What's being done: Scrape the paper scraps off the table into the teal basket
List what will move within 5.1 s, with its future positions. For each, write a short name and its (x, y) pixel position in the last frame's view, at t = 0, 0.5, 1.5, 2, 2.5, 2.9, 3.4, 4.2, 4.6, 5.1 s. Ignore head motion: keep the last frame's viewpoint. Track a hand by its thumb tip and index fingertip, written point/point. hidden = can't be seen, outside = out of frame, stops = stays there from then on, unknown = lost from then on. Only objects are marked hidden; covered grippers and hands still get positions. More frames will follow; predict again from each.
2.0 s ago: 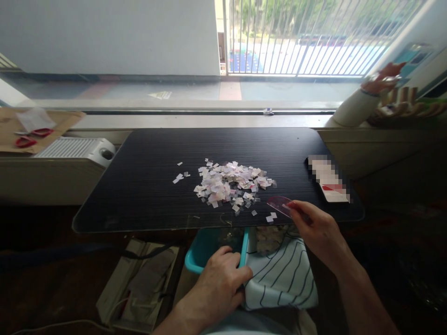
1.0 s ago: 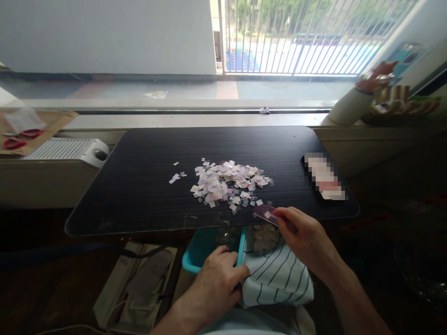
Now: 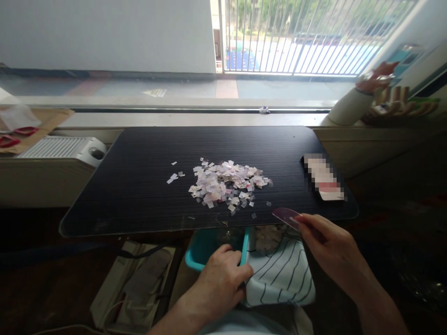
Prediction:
teal plastic basket: (216, 250) (242, 250) (236, 251) (226, 250) (226, 249) (226, 249) (224, 250) (224, 250) (218, 250) (217, 251)
translucent pink scraper: (287, 217) (272, 214) (258, 219) (247, 207) (255, 207) (247, 219) (240, 213) (239, 214) (234, 227) (246, 213)
striped cloth-covered bin: (280, 265) (300, 281) (288, 275) (288, 275) (288, 275) (288, 275) (288, 275) (288, 275) (281, 272) (280, 271)
left hand: (245, 283)/(246, 281) (266, 296)/(262, 290) (260, 299)/(257, 290) (252, 294)/(249, 285) (252, 291)/(249, 283) (251, 289)/(248, 283) (251, 289)/(248, 282) (250, 289)/(248, 282) (246, 287)/(244, 281) (244, 287)/(243, 282)
right hand: (302, 225)/(295, 219) (286, 222)/(278, 220) (270, 223)/(262, 221) (258, 209)/(252, 208) (266, 215)/(260, 211) (260, 221)/(253, 219) (254, 216)/(245, 215) (253, 218)/(243, 218) (248, 229)/(238, 230) (259, 216)/(252, 216)

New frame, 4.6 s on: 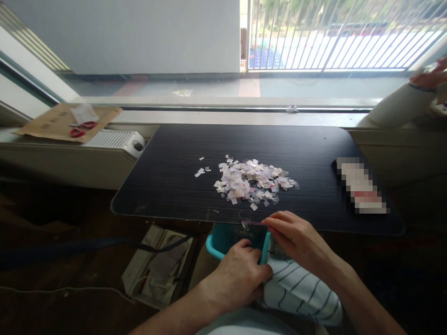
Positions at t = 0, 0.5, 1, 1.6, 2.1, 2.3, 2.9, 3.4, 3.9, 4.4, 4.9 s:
teal plastic basket: (238, 245) (237, 245) (231, 245) (228, 244) (228, 243) (228, 243) (222, 244) (225, 244) (229, 239) stops
translucent pink scraper: (258, 224) (270, 212) (279, 212) (283, 207) (284, 206) (284, 205) (295, 230) (279, 202) (287, 197) (281, 199) (291, 208)
striped cloth-covered bin: (302, 278) (301, 277) (295, 272) (290, 267) stops
left hand: (265, 286)/(263, 279) (262, 285)/(262, 281) (255, 283)/(258, 279) (254, 280)/(256, 277) (253, 277)/(256, 276) (252, 277)/(255, 276) (246, 272)/(251, 273) (252, 277)/(252, 270) (255, 272)/(251, 265) (254, 274)/(250, 265) (249, 275)/(252, 269)
right hand: (273, 228)/(261, 228) (284, 217)/(276, 216) (291, 216)/(283, 216) (296, 213)/(289, 211) (295, 212)/(288, 211) (295, 212)/(288, 209) (308, 234)/(300, 236) (291, 207)/(282, 208) (295, 204)/(285, 204) (292, 203)/(282, 205) (305, 215)/(294, 215)

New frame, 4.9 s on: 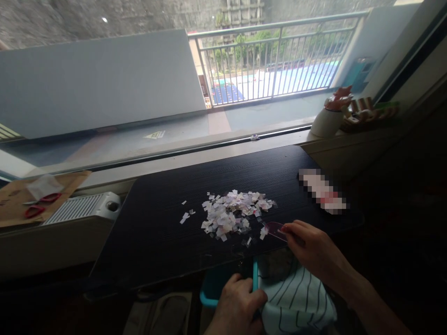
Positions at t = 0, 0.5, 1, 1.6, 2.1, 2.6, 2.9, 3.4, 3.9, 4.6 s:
translucent pink scraper: (276, 230) (282, 234) (287, 228) (287, 231) (279, 236) (292, 247) (299, 249) (289, 248) (263, 235) (298, 251)
right hand: (288, 233)/(280, 236) (292, 235)/(286, 238) (299, 231)/(293, 230) (302, 235)/(294, 236) (294, 241)/(286, 244) (303, 247)/(296, 252) (312, 250)/(305, 254) (302, 249)/(296, 254) (275, 237)/(269, 241) (309, 254)/(306, 258)

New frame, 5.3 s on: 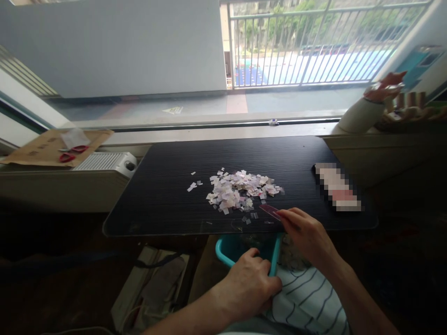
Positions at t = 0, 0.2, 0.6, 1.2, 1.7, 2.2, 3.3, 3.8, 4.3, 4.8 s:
teal plastic basket: (248, 255) (247, 255) (246, 257) (242, 256) (235, 256) (226, 256) stops
translucent pink scraper: (273, 212) (265, 224) (282, 227) (259, 229) (263, 206) (260, 205) (278, 205) (262, 211) (267, 202) (265, 200)
striped cloth-covered bin: (306, 288) (304, 286) (304, 286) (304, 286) (296, 280) (287, 276) stops
left hand: (272, 298)/(268, 290) (271, 301)/(268, 293) (271, 299)/(268, 292) (266, 299)/(264, 292) (263, 296)/(259, 288) (251, 292)/(252, 285) stops
right hand: (281, 219)/(274, 215) (277, 227)/(269, 227) (298, 234)/(291, 232) (271, 231)/(262, 231) (274, 210)/(267, 209) (270, 208)/(264, 208) (288, 210)/(283, 207) (273, 212)/(267, 211) (280, 206)/(273, 205) (278, 204)/(272, 203)

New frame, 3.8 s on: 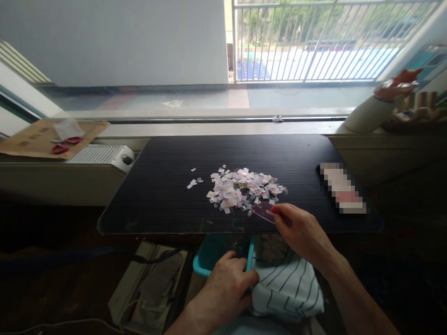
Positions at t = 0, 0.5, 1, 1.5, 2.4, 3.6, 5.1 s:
teal plastic basket: (223, 256) (223, 256) (224, 256) (223, 257) (224, 256) (222, 257) (251, 257)
translucent pink scraper: (265, 211) (270, 202) (268, 200) (267, 207) (285, 205) (285, 224) (270, 220)
left hand: (250, 292)/(252, 286) (249, 290)/(252, 287) (249, 292)/(251, 288) (249, 291)/(252, 288) (249, 290)/(253, 287) (250, 289)/(253, 289) (275, 300)/(270, 293)
right hand: (277, 213)/(270, 212) (284, 207)/(276, 205) (282, 205)/(275, 204) (280, 209)/(273, 209) (297, 211)/(290, 209) (299, 228)/(293, 229) (286, 225)/(276, 223)

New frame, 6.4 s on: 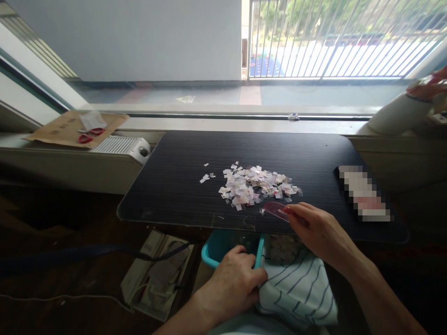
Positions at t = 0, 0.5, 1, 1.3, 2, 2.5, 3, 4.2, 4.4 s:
teal plastic basket: (233, 252) (230, 250) (231, 250) (231, 250) (230, 249) (231, 249) (251, 249) (247, 242) (250, 244)
translucent pink scraper: (278, 210) (278, 211) (289, 211) (290, 211) (299, 214) (318, 242) (300, 201) hidden hidden
striped cloth-covered bin: (296, 280) (295, 276) (294, 276) (294, 276) (294, 276) (294, 276) (317, 280) (299, 264) (304, 270)
left hand: (260, 290)/(258, 284) (256, 286)/(257, 282) (257, 284)/(258, 281) (256, 283)/(258, 281) (256, 280)/(258, 280) (257, 279)/(258, 280) (277, 294)/(275, 286) (266, 274)/(263, 270) (270, 274)/(269, 269)
right hand: (288, 214)/(281, 215) (291, 216)/(284, 215) (301, 216)/(295, 215) (302, 216)/(296, 214) (312, 219)/(306, 218) (334, 244)/(329, 247) (316, 211)/(305, 207) (286, 223)/(274, 226) (283, 222)/(272, 225)

